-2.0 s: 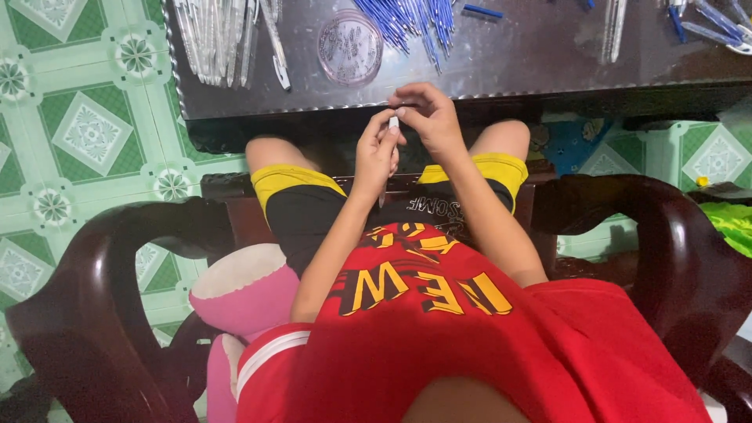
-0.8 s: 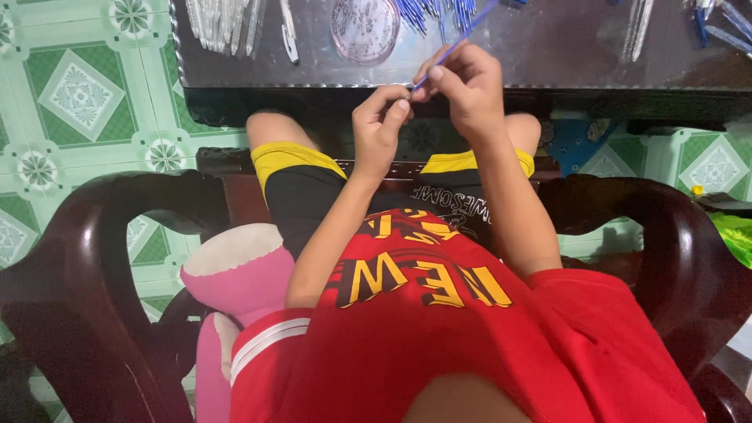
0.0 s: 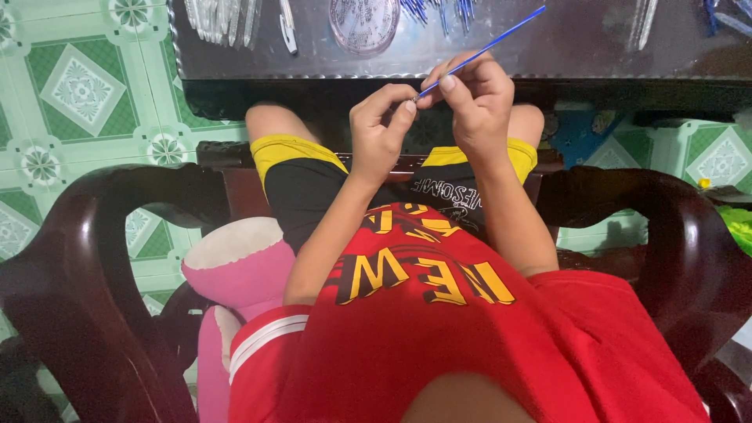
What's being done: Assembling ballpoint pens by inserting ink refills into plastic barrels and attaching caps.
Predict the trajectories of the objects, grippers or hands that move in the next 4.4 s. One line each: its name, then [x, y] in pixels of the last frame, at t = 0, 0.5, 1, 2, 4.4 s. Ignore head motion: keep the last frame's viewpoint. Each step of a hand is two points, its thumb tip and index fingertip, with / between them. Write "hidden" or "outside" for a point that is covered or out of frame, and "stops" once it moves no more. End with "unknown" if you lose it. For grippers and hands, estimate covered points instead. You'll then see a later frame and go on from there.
clear pen barrel with white clip: hidden hidden [396, 115] [360, 144] hidden
blue ink refill: [479, 53] [453, 88] [436, 88] [447, 97] hidden
left hand: [412, 101]/[419, 104] [416, 114]/[419, 120] [412, 105]/[416, 115] [413, 115]/[418, 122] [337, 20]/[321, 9]
right hand: [443, 77]/[447, 75] [429, 106]/[436, 92] [459, 66]/[461, 53] [521, 65]/[523, 58] unknown

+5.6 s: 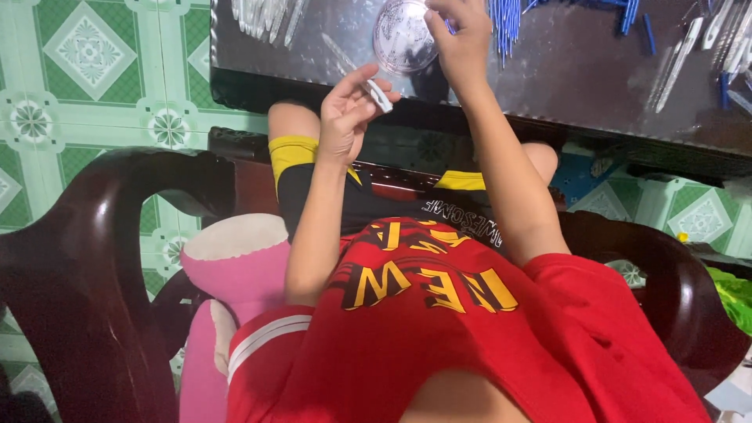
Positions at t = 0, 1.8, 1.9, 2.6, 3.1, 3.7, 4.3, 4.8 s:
clear pen barrel with white clip: [358, 74] [379, 83] [378, 83] [420, 137] [432, 132] [437, 143] [416, 137] [426, 134]
left hand: [378, 100]/[378, 67] [379, 80]/[392, 95] [384, 81]/[397, 91] [415, 129]/[419, 155] [429, 129]/[419, 128] [442, 141]/[445, 132] [417, 130]/[429, 133] [428, 129]/[434, 124]
right hand: [430, 12]/[424, 9] [407, 39]/[405, 37] [396, 54]/[397, 49] [439, 131]/[428, 126] [445, 121]/[450, 127] [443, 128]/[447, 133] [480, 39]/[491, 35] [444, 115]/[441, 114]

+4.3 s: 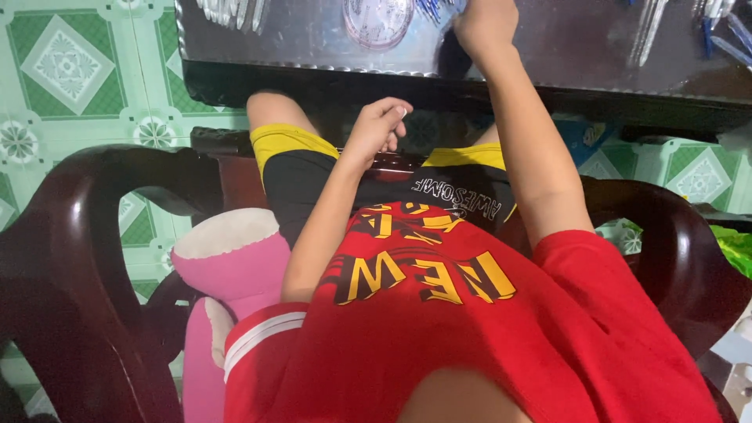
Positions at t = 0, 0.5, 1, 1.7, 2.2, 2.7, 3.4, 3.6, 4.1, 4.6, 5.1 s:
clear pen barrel with white clip: [399, 114] [408, 107] [417, 104] [417, 112] [421, 111] hidden hidden hidden hidden [437, 119] [421, 140]
blue ink refill: hidden [452, 57] [476, 78] [456, 93] [440, 97] [423, 94] [455, 84] [451, 87] [450, 93] hidden hidden
short blue plastic pen tube: hidden hidden hidden hidden hidden hidden [496, 56] [501, 59] [501, 62] [485, 76] [480, 74]
left hand: [400, 108]/[414, 111] [409, 103]/[415, 98] [421, 104]/[428, 94] [427, 110]/[434, 103] [426, 108]/[433, 101] [414, 104]/[422, 108] [443, 92]/[459, 82] [440, 94]/[457, 82] [438, 102]/[455, 85] [454, 97]/[449, 106] [454, 103]/[453, 83]
right hand: [457, 11]/[468, 6] [425, 87]/[422, 86] [444, 93]/[448, 97] [446, 84]/[457, 92] [433, 92]/[440, 102] outside [497, 56]/[504, 48] [496, 60]/[505, 55] [498, 63]/[499, 55] [490, 68]/[485, 74] [479, 73]/[493, 50]

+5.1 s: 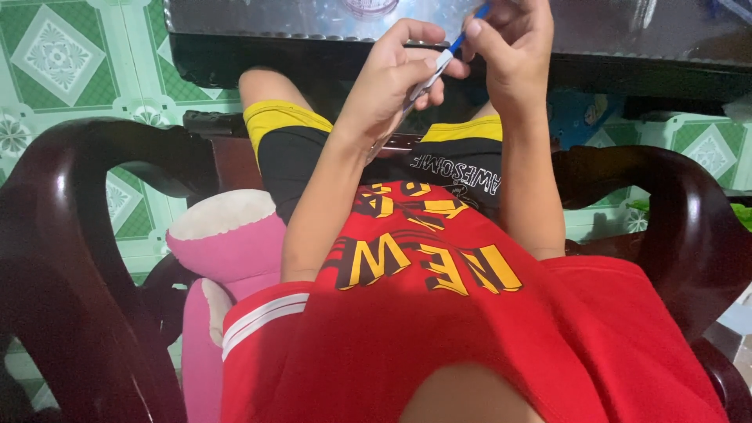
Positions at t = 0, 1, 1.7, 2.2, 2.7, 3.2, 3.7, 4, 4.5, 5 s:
clear pen barrel with white clip: [409, 103] [442, 53] [443, 64] [446, 47] hidden hidden hidden hidden hidden hidden
short blue plastic pen tube: [468, 29] [474, 25] [481, 28] [483, 11] hidden hidden hidden hidden hidden hidden
blue ink refill: hidden hidden hidden hidden hidden hidden hidden hidden [433, 4] [479, 11]
left hand: [441, 61]/[440, 41] [443, 55]/[442, 66] [437, 71]/[459, 65] [437, 57]/[452, 44] [351, 24]/[353, 10] outside outside outside [432, 13]/[427, 0] [446, 51]/[448, 53]
right hand: [466, 28]/[480, 3] [498, 3]/[503, 1] [509, 5]/[507, 22] [493, 8]/outside unknown

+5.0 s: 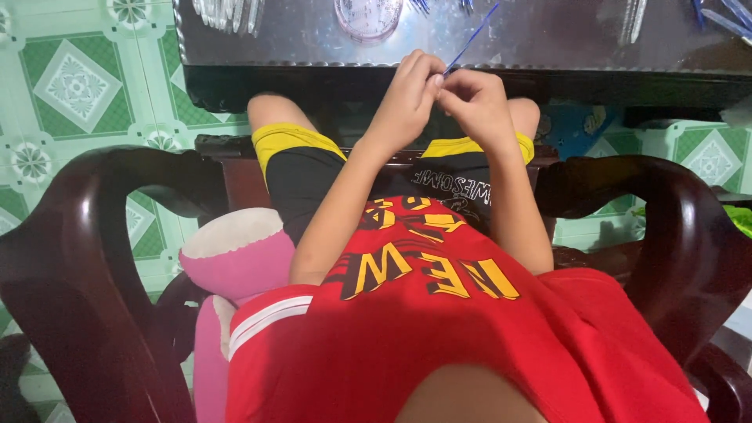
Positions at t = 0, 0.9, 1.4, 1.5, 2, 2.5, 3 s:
blue ink refill: [470, 41] [506, 70] [465, 85] [449, 92] [462, 46] outside outside
clear pen barrel with white clip: hidden hidden hidden hidden hidden outside [331, 28]
left hand: [440, 78]/[443, 80] [436, 96]/[445, 90] [433, 100]/[444, 75] [430, 98]/[435, 71] outside [301, 7]/[298, 4] [314, 60]/[317, 48]
right hand: [437, 90]/[442, 94] [498, 68]/[502, 64] [455, 85]/[459, 83] [447, 91]/[450, 88] [486, 84]/[481, 76] outside outside

